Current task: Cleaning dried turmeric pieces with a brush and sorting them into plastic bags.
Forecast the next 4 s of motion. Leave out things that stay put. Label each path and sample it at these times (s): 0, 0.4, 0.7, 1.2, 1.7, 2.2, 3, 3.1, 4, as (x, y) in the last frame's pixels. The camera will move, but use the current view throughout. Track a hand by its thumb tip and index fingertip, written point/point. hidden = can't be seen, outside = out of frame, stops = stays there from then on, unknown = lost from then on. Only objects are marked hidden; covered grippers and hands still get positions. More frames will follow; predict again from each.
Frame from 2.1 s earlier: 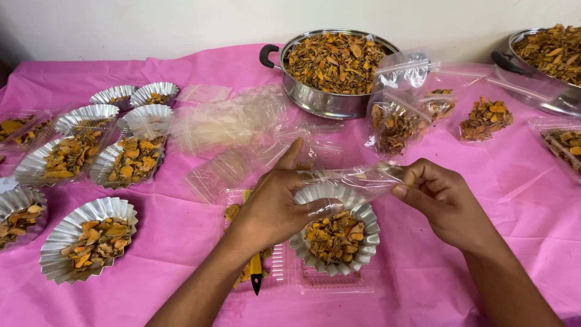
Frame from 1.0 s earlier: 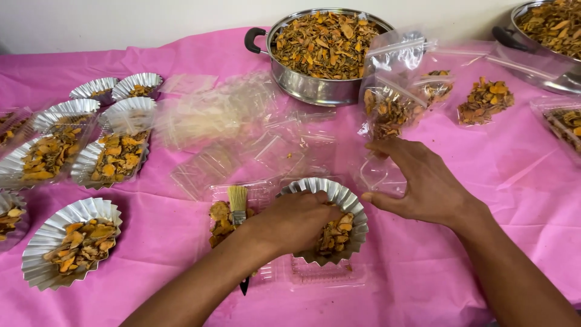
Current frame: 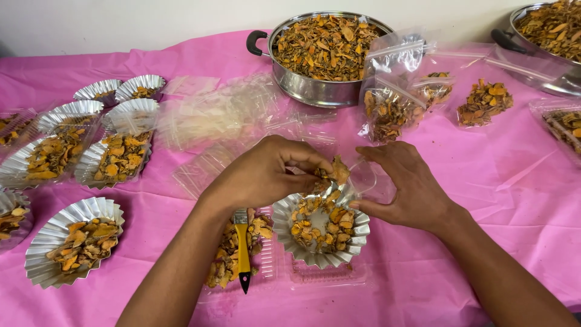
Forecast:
small clear zip bag: (370, 182) (368, 184) (368, 181) (374, 183) (359, 197) (365, 187) (373, 172) (372, 173) (369, 177)
bunch of dried turmeric pieces: (332, 173) (340, 178) (342, 158) (364, 169) hidden hidden hidden hidden hidden
left hand: (319, 188)/(338, 170) (335, 184)/(355, 173) (340, 162)/(357, 140) (355, 167)/(363, 145) (342, 178)/(345, 168) (334, 176)/(338, 170) (315, 228)/(327, 219) (305, 235)/(325, 214) (334, 239)/(343, 216)
right hand: (353, 203)/(357, 150) (350, 208)/(357, 150) (350, 205)/(364, 143) (349, 202)/(369, 151) (338, 216)/(353, 159) (346, 208)/(365, 152) (354, 193)/(376, 138) (353, 194)/(376, 140) (350, 198)/(369, 144)

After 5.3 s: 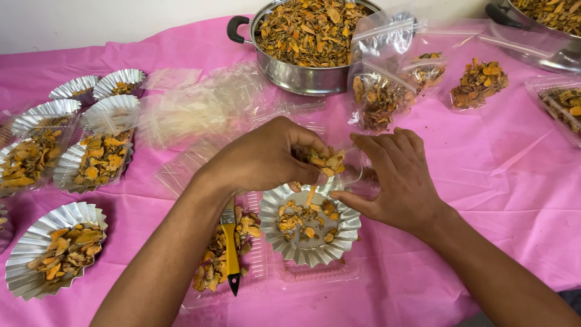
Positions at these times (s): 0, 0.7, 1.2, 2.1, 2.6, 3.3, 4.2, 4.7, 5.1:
small clear zip bag: (358, 173) (351, 175) (351, 177) (355, 179) (391, 152) (384, 146) (381, 166) (370, 176) (366, 173)
bunch of dried turmeric pieces: hidden hidden hidden hidden (382, 170) (387, 159) hidden hidden (371, 179)
left hand: (328, 181)/(335, 166) (320, 184)/(315, 185) (331, 175)/(331, 157) (338, 154)/(336, 161) (307, 219)/(313, 210) (371, 267)/(377, 256) (365, 174)/(368, 157) (351, 166)/(379, 141) (319, 161)/(333, 160)
right hand: (331, 196)/(354, 137) (330, 194)/(349, 147) (325, 203)/(347, 146) (332, 198)/(355, 141) (398, 149)/(400, 106) (362, 157)/(401, 107) (369, 172)/(384, 124) (342, 191)/(366, 139) (344, 194)/(367, 134)

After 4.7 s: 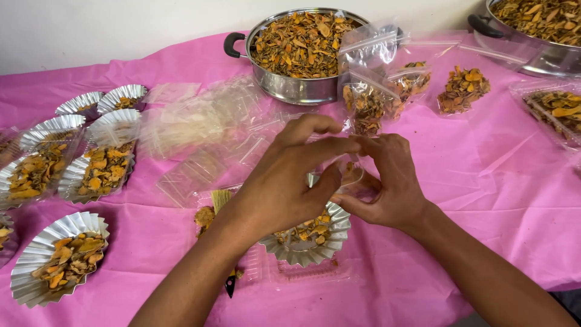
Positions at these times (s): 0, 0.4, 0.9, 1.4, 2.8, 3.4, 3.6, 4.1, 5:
small clear zip bag: (357, 178) (353, 175) (348, 174) (347, 174) (352, 181) (357, 164) (357, 162) (351, 167) (347, 170)
left hand: (335, 168)/(360, 144) (307, 164)/(319, 163) (287, 236)/(296, 232) (315, 233)/(318, 209) (331, 164)/(339, 163) (320, 134)/(318, 145) (276, 225)/(288, 215) (281, 215)/(288, 215) (303, 239)/(314, 222)
right hand: (331, 193)/(352, 143) (333, 196)/(353, 139) (333, 194)/(348, 139) (331, 193)/(347, 138) (326, 192)/(344, 148) (349, 176)/(364, 124) (341, 174)/(362, 122) (336, 182)/(354, 130) (332, 184)/(350, 132)

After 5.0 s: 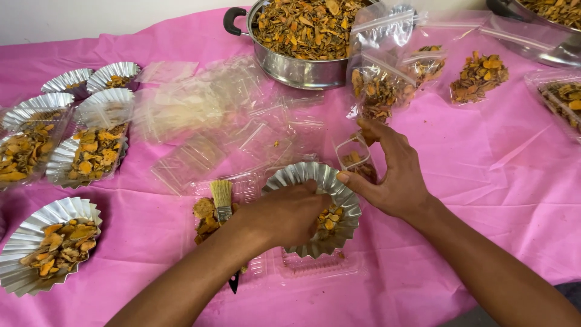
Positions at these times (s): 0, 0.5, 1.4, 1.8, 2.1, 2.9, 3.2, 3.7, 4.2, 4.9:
left hand: (308, 232)/(319, 214) (327, 228)/(334, 216) (341, 146)/(349, 149) (320, 149)/(324, 159) (296, 225)/(301, 219) (323, 229)/(334, 219) (327, 230)/(332, 228) (340, 145)/(339, 147) (274, 224)/(282, 220) (289, 206)/(288, 207)
right hand: (340, 175)/(361, 119) (341, 176)/(361, 120) (333, 185)/(360, 124) (336, 180)/(365, 122) (335, 180)/(360, 123) (334, 183)/(356, 125) stops

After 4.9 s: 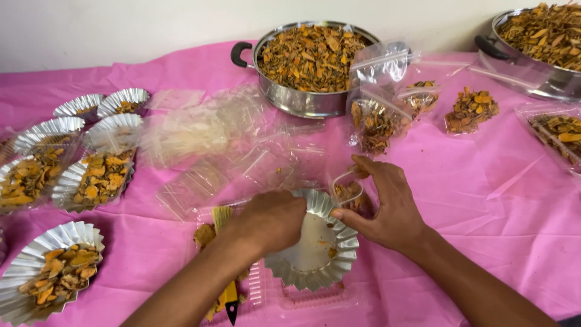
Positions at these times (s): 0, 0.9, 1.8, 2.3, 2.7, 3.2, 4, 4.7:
left hand: (291, 232)/(290, 233) (324, 257)/(319, 252) (312, 257)/(313, 253) (320, 256)/(313, 252) (333, 183)/(328, 189) (301, 242)/(305, 243) (321, 256)/(320, 248) (327, 182)/(323, 193)

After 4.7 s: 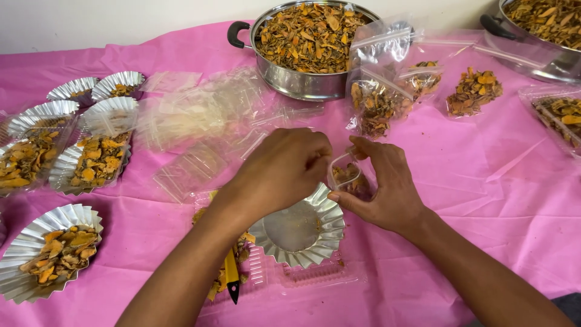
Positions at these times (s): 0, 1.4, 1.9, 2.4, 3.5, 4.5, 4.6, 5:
small clear zip bag: (349, 178) (349, 177) (356, 165) (359, 156) (358, 157) (324, 186) (321, 190) (327, 206)
fluted metal tin: (296, 223) (296, 223) (295, 221) (241, 216) (298, 126) stops
bunch of dried turmeric pieces: (350, 181) (350, 180) (357, 169) (360, 163) (359, 164) (324, 191) (321, 196) (326, 216)
left hand: (324, 162)/(320, 173) (331, 160)/(324, 174) (257, 267)/(276, 254) (208, 278)/(208, 265) (279, 154)/(280, 159) (294, 156)/(302, 156) (301, 167)/(305, 162) (313, 186)/(298, 192)
right hand: (330, 196)/(353, 138) (330, 197)/(354, 138) (343, 177)/(364, 127) (347, 171)/(372, 122) (341, 176)/(371, 119) (326, 164)/(316, 151) (321, 169)/(311, 157) (306, 207)/(292, 186)

